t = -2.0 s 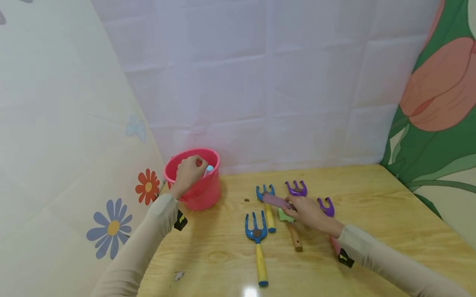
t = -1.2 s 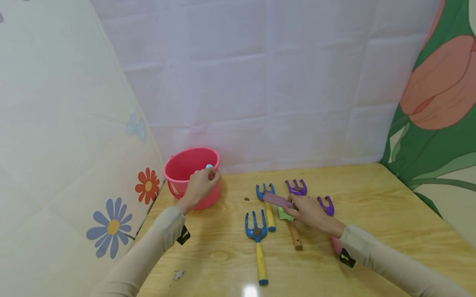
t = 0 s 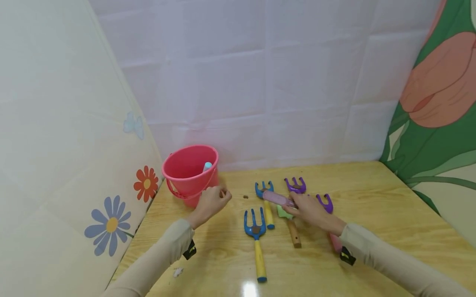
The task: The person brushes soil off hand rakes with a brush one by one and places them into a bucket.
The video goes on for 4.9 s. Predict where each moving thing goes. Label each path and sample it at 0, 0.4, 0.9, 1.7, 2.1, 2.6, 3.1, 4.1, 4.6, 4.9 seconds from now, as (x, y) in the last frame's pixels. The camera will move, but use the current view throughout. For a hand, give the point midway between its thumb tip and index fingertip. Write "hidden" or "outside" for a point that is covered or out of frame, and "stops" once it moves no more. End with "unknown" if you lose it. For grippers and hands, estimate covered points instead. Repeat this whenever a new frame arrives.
left hand: (229, 198) (233, 204) (235, 212) (240, 229) (247, 235) (252, 243) (256, 249) (260, 251) stops

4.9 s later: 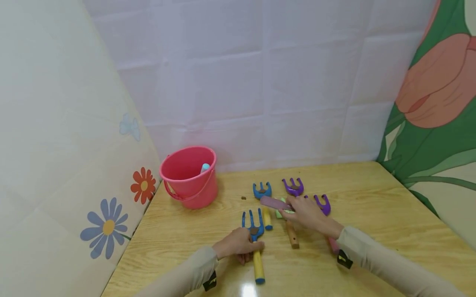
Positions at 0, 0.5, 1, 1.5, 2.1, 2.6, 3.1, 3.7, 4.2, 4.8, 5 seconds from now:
purple scrub brush: (275, 203) (275, 204) (276, 203) (276, 204) (275, 204) (274, 204) (273, 203) (272, 204) (268, 204) (264, 205) (261, 206)
blue hand rake with yellow handle: (255, 243) (254, 241) (249, 235) (245, 234) (244, 233) (243, 230) (242, 227) (244, 224) stops
left hand: (259, 254) (257, 253) (251, 246) (248, 244) (246, 242) (245, 238) (246, 234) (246, 231) stops
right hand: (288, 213) (289, 213) (288, 213) (288, 213) (288, 214) (288, 213) (286, 213) (284, 213) (281, 214) (275, 214) (273, 216)

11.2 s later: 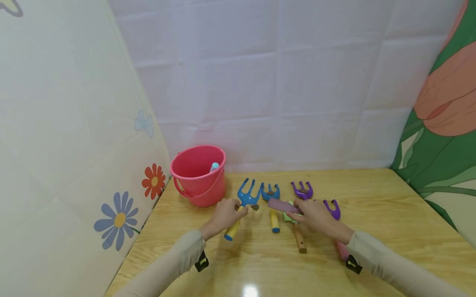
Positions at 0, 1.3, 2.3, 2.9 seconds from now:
blue hand rake with yellow handle: (242, 209) (219, 172) (199, 165) (199, 166)
left hand: (244, 215) (219, 177) (200, 170) (200, 167)

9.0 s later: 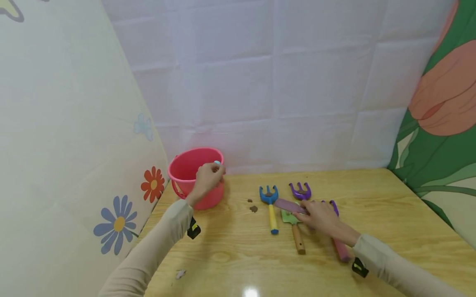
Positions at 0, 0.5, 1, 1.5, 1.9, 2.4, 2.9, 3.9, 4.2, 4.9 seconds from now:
left hand: (225, 172) (239, 183) (250, 193) (260, 206) (264, 210) (268, 210) (273, 216) stops

